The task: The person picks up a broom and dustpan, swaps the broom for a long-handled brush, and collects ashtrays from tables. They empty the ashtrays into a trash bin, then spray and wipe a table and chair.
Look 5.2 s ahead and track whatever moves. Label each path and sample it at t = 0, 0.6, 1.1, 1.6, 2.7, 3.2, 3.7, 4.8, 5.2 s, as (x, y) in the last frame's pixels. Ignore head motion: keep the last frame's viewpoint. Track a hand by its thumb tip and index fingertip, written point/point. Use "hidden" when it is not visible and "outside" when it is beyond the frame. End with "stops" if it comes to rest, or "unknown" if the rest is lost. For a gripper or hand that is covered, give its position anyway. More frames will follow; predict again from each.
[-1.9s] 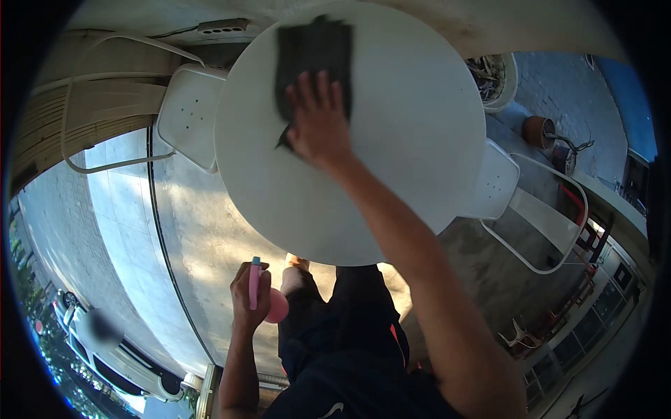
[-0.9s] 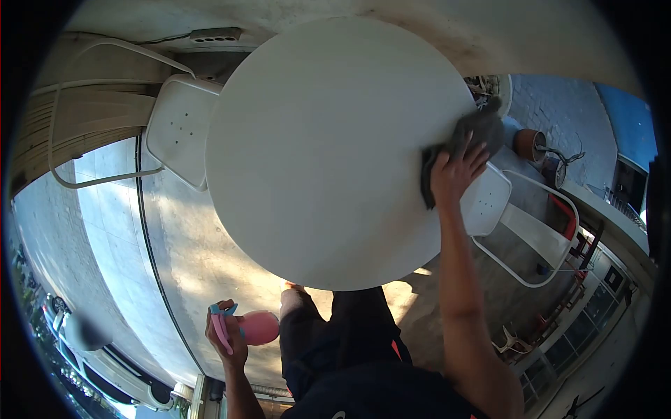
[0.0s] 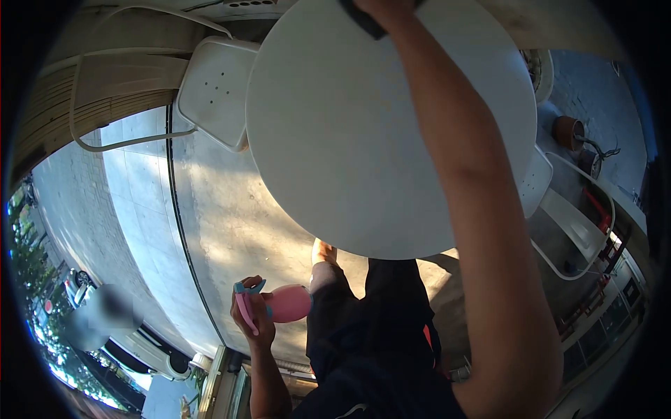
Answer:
dark gray cleaning cloth: (372, 13) (345, 225) (489, 208) outside (266, 129) (224, 57) (199, 91) (98, 82) (63, 109)
pink spray bottle: (277, 304) (266, 325) (285, 314) (250, 273) (105, 147) (100, 152) (112, 167) (118, 181) (108, 173)
left hand: (256, 294)/(255, 282) (255, 316)/(253, 308) (277, 297)/(273, 285) (239, 250)/(240, 246) (102, 123)/(101, 128) (91, 147)/(92, 139) (98, 167)/(102, 162) (109, 175)/(109, 171) (103, 167)/(104, 162)
right hand: outside (336, 260)/(344, 239) (504, 196)/(512, 201) outside (244, 156)/(263, 133) (206, 72)/(218, 56) (202, 105)/(208, 83) (84, 116)/(93, 92) (76, 115)/(69, 102)

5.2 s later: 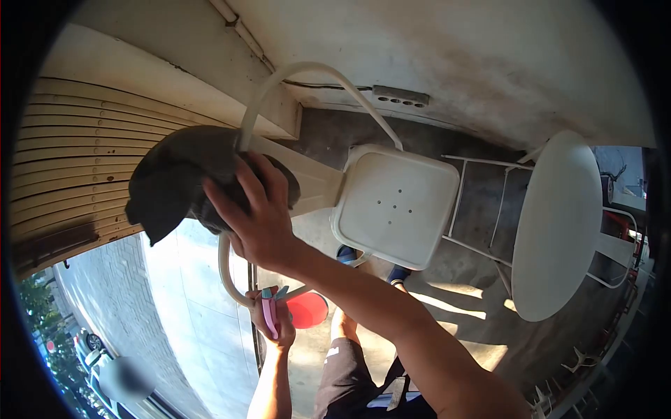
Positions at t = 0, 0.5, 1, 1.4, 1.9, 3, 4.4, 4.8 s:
dark gray cleaning cloth: (199, 178) (228, 88) (394, 108) (389, 127) (220, 249) (256, 166) (371, 209) (347, 214)
pink spray bottle: (295, 310) (295, 310) (297, 306) (293, 307) (290, 324) (277, 353) (281, 305) (289, 304)
left hand: (280, 301)/(274, 291) (278, 302)/(274, 294) (276, 302)/(272, 296) (278, 300)/(273, 293) (289, 319)/(282, 303) (261, 360)/(253, 339) (276, 311)/(269, 296) (277, 306)/(272, 295)
right hand: (236, 204)/(228, 171) (231, 133)/(233, 111) (372, 126)/(383, 119) (381, 127)/(387, 123) (255, 269)/(237, 242) (249, 214)/(256, 185) (369, 220)/(369, 206) (352, 239)/(351, 224)

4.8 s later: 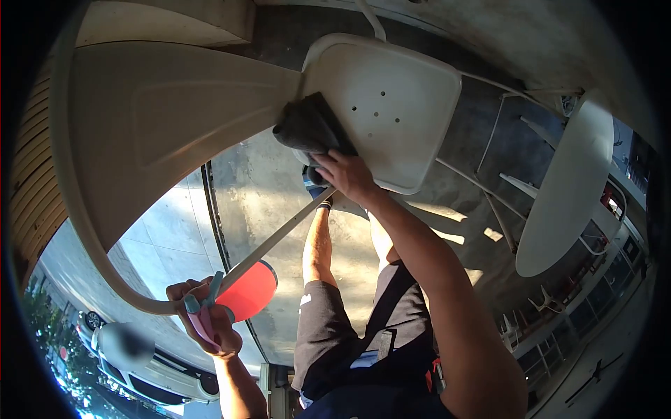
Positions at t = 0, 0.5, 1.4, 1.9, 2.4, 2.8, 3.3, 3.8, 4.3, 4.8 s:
dark gray cleaning cloth: (312, 131) (342, 140) (378, 178) (442, 74) (457, 100) (450, 147) (429, 126) (456, 141) (539, 286) (566, 246)
pink spray bottle: (236, 296) (241, 295) (233, 317) (242, 303) (235, 301) (237, 302) (246, 300) (253, 337) (480, 331) (517, 284)
white metal armchair: (375, 114) (375, 114) (375, 114) (375, 114) (375, 114) (375, 114) (365, 99) (374, 107) (418, 132) (418, 132)
left hand: (219, 307)/(211, 285) (214, 301)/(210, 284) (193, 338)/(168, 311) (198, 312)/(188, 292) (187, 311)/(174, 289) (188, 310)/(168, 289) (192, 311)/(173, 288) (212, 352)/(182, 327) (499, 308)/(519, 263) (535, 262)/(528, 236)
right hand: (321, 165)/(318, 145) (342, 177)/(339, 163) (400, 196)/(402, 187) (400, 95)/(402, 95) (443, 95)/(449, 94) (446, 133)/(457, 127) (450, 109)/(438, 106) (468, 154)/(461, 154) (553, 279)/(547, 277) (576, 233)/(577, 227)

